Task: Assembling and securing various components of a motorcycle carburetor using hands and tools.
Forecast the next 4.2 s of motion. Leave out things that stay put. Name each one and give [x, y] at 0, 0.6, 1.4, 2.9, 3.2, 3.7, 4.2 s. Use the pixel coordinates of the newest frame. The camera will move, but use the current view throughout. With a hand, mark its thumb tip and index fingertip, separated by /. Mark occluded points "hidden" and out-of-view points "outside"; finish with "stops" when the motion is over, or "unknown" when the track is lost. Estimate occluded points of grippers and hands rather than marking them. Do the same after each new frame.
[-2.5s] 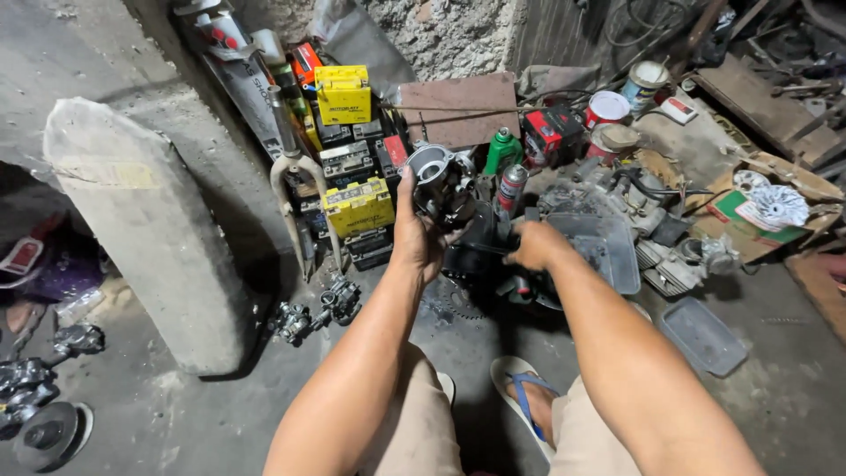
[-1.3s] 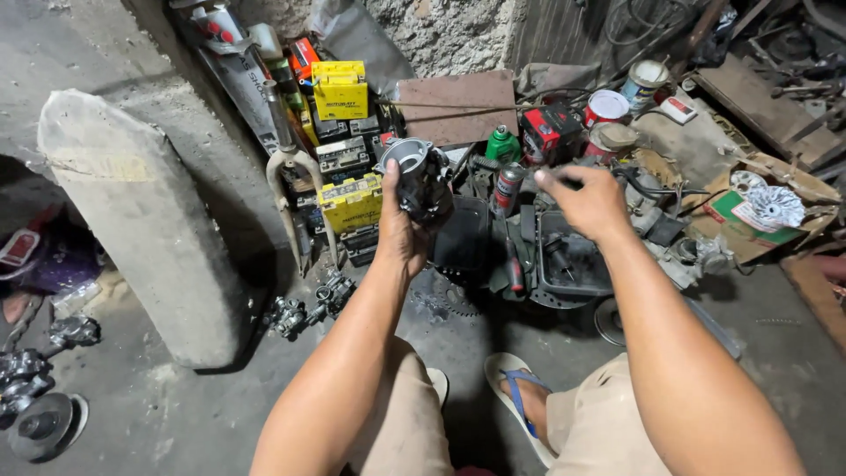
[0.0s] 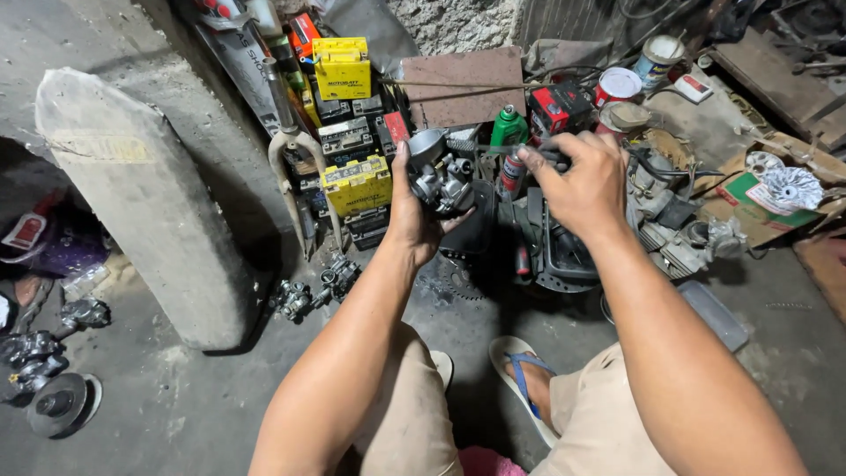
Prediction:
silver carburetor body: [439, 172] [439, 171] [432, 166] [445, 158] [454, 163] [425, 160] [442, 160]
green-handled brush: [510, 152] [498, 146] [505, 149] [520, 139] [516, 139] [514, 140] [521, 128]
left hand: [401, 141]/[446, 161] [399, 137]/[444, 157] [396, 136]/[435, 149] [428, 137]/[445, 149] [434, 149]/[442, 150] [392, 145]/[426, 147] [410, 139]/[443, 147]
right hand: [526, 156]/[543, 153] [530, 156]/[545, 155] [545, 161]/[561, 160] [546, 151]/[559, 156] [542, 153]/[556, 157] [542, 155]/[559, 155] [550, 142]/[565, 148]

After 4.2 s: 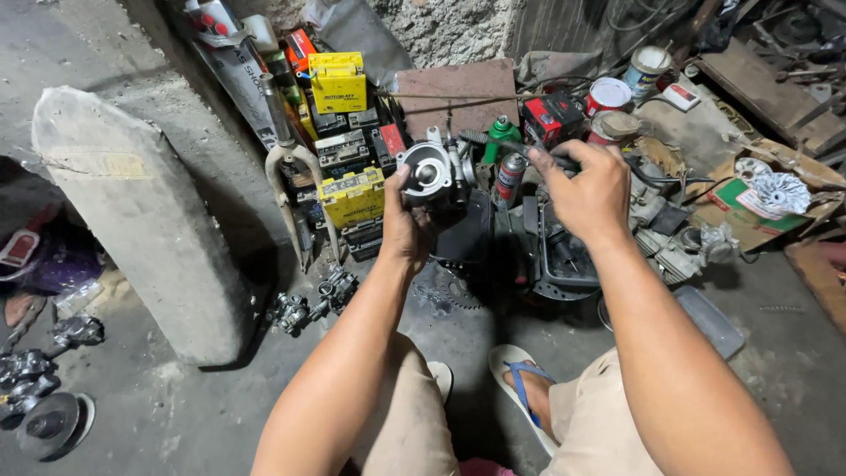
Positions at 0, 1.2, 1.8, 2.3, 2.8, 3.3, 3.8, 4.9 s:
silver carburetor body: [434, 176] [442, 183] [423, 183] [422, 178] [431, 181] [446, 177] [474, 175] [485, 178]
green-handled brush: [508, 144] [508, 140] [524, 203] [492, 240] [486, 247] [482, 260] stops
left hand: [401, 156]/[435, 163] [408, 159]/[453, 184] [377, 156]/[432, 170] [375, 153]/[437, 167] [394, 152]/[432, 166] [424, 164]/[439, 168] [465, 166]/[457, 176] [475, 176]/[465, 181]
right hand: [537, 157]/[552, 162] [541, 146]/[561, 151] [538, 211]/[543, 202] [512, 251]/[505, 227] [512, 264]/[515, 259] [525, 235]/[525, 228] [568, 247]/[573, 229] [585, 167]/[594, 158]

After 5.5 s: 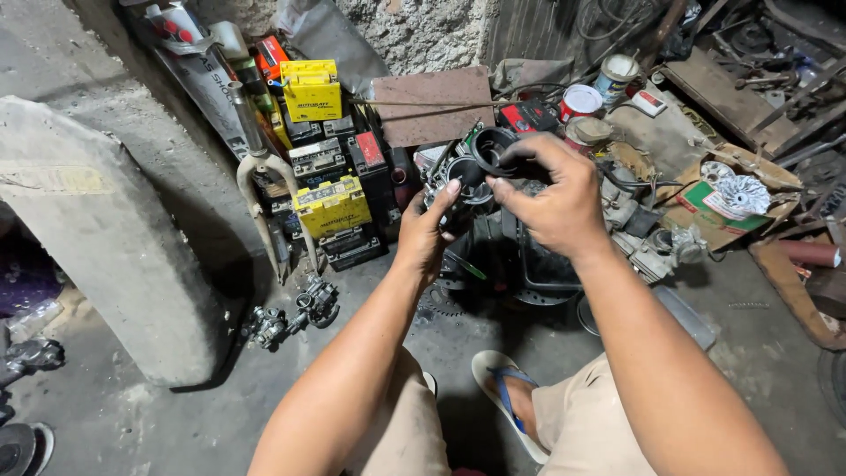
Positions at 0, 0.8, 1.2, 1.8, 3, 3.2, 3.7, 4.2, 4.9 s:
black rubber diaphragm with slide: [494, 152] [476, 164] [501, 143] [517, 148] [514, 158] [490, 160] [457, 178] [459, 186] [463, 189]
left hand: [458, 181]/[446, 187] [454, 186]/[445, 190] [467, 197]/[444, 176] [485, 199]/[437, 160] [479, 204]/[435, 163] [457, 192]/[433, 175] [435, 183]/[429, 179] [429, 191]/[427, 183] [440, 199]/[437, 171]
right hand: [494, 181]/[503, 162] [492, 190]/[481, 173] [522, 166]/[515, 150] [523, 154]/[525, 157] [527, 168]/[511, 168] [507, 189]/[498, 174] [497, 194]/[498, 150] [468, 221]/[480, 170] [478, 220]/[484, 164]

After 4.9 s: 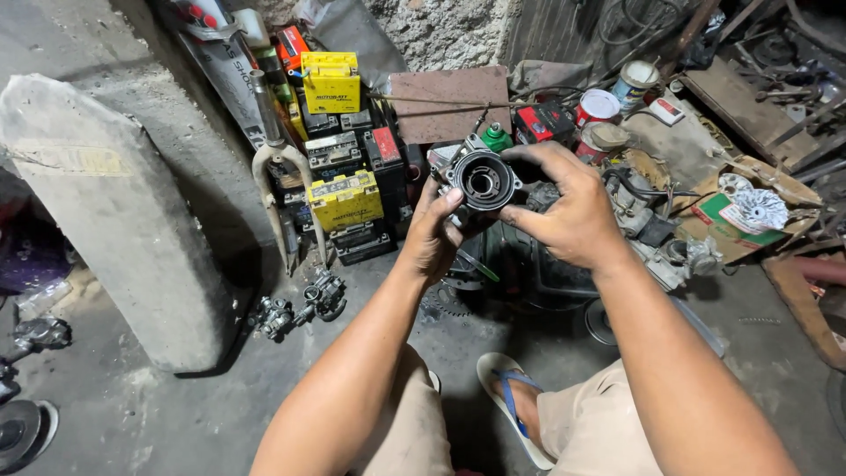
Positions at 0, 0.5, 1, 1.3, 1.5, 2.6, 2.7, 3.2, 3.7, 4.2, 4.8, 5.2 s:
silver carburetor body: [476, 184] [475, 183] [477, 176] [491, 172] [493, 172] [490, 176] [487, 176] [479, 171] [486, 176] [489, 176] [488, 176] [465, 170]
black rubber diaphragm with slide: [484, 181] [481, 179] hidden hidden hidden [498, 173] [494, 172] [483, 169] [492, 176] [495, 176] [493, 177] [468, 165]
left hand: [460, 190]/[457, 162] [457, 187]/[455, 162] [441, 171]/[457, 172] [452, 173]/[458, 163] [451, 173]/[463, 167] [481, 178]/[470, 177] [473, 176]/[467, 180] [465, 164]/[453, 156] [472, 178]/[458, 167] [470, 175]/[459, 172] [467, 176]/[457, 173] [441, 165]/[442, 169]
right hand: [498, 213]/[508, 156] [498, 208]/[514, 166] [524, 171]/[524, 157] [535, 162]/[535, 152] [539, 163]/[536, 154] [506, 205]/[521, 138] [505, 205]/[518, 136] [540, 161]/[538, 156] [524, 160]/[523, 159] [534, 148]/[527, 160] [525, 154]/[524, 164] [526, 168]/[525, 172]

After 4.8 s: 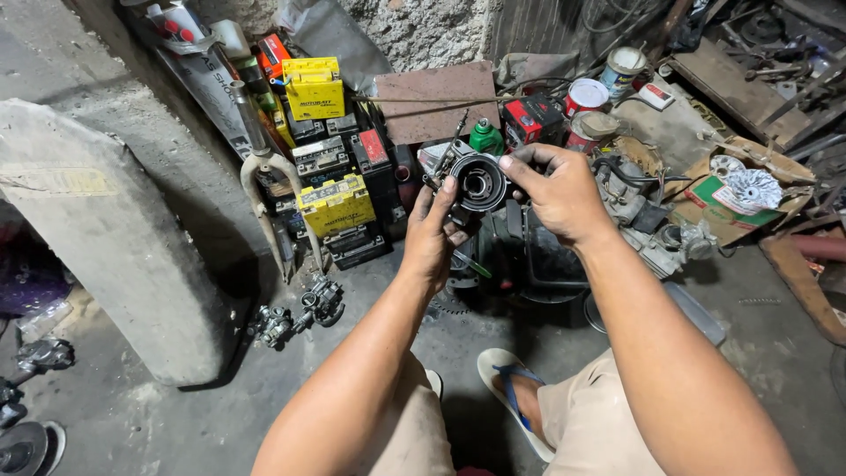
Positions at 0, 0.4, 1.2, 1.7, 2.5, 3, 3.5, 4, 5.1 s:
silver carburetor body: [471, 182] [448, 177] [442, 182] [530, 187] [503, 185] [502, 186] [503, 187] [489, 181] [527, 181]
black rubber diaphragm with slide: [476, 182] [451, 172] [441, 173] [532, 175] [505, 174] [505, 175] [505, 176] [495, 173] hidden
small screw with spring: hidden hidden hidden hidden hidden hidden [559, 217] [562, 145] [592, 110]
left hand: [449, 183]/[442, 179] [423, 174]/[426, 177] [418, 170]/[425, 177] [512, 167]/[515, 179] [484, 167]/[484, 178] [483, 166]/[488, 176] [485, 169]/[488, 182] [488, 176]/[473, 185] [521, 242]/[483, 199]
right hand: [505, 159]/[505, 168] [510, 171]/[509, 175] [576, 241]/[584, 237] [568, 265]/[574, 261] [538, 264]/[537, 251] [551, 216]/[550, 224] [555, 208]/[555, 205] [567, 147]/[563, 138] [609, 115]/[584, 117]

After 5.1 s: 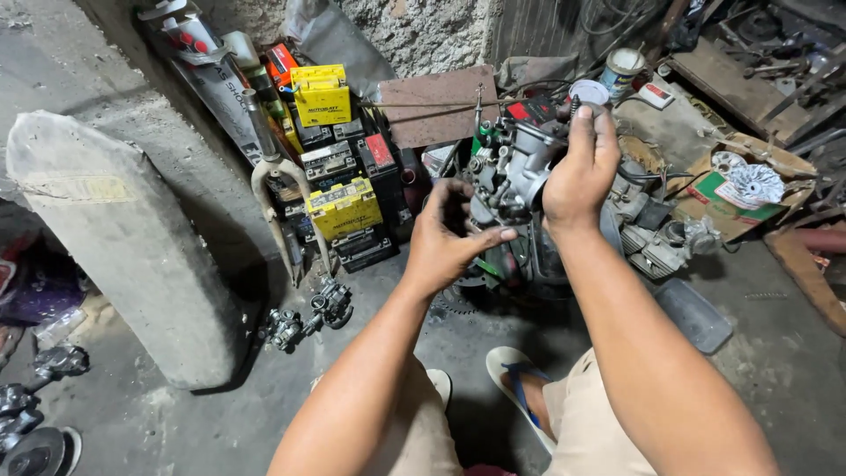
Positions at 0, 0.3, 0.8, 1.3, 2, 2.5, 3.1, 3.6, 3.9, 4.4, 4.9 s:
silver carburetor body: [516, 175] [485, 196] [493, 207] [476, 184] [429, 167] [427, 169] [426, 162] [434, 162] [430, 169] [434, 167] [436, 157]
small screw with spring: [576, 104] [512, 129] hidden hidden [463, 163] [463, 167] [460, 163] [470, 154] [468, 166] [471, 164] [478, 145]
left hand: [511, 234]/[473, 194] [518, 245]/[446, 131] [488, 237]/[463, 166] [470, 193]/[447, 176] [420, 166]/[398, 175] [442, 164]/[396, 164] [443, 160]/[396, 160] [446, 156]/[405, 158] [440, 162]/[401, 166] [442, 161]/[402, 172] [435, 152]/[392, 170]
right hand: [593, 109]/[569, 111] [522, 131]/[506, 140] [502, 140]/[499, 150] [541, 125]/[536, 125] [466, 175]/[466, 165] [470, 177]/[470, 170] [469, 170]/[470, 165] [481, 154]/[482, 156] [473, 177]/[484, 163] [480, 168]/[481, 167] [477, 146]/[485, 141]

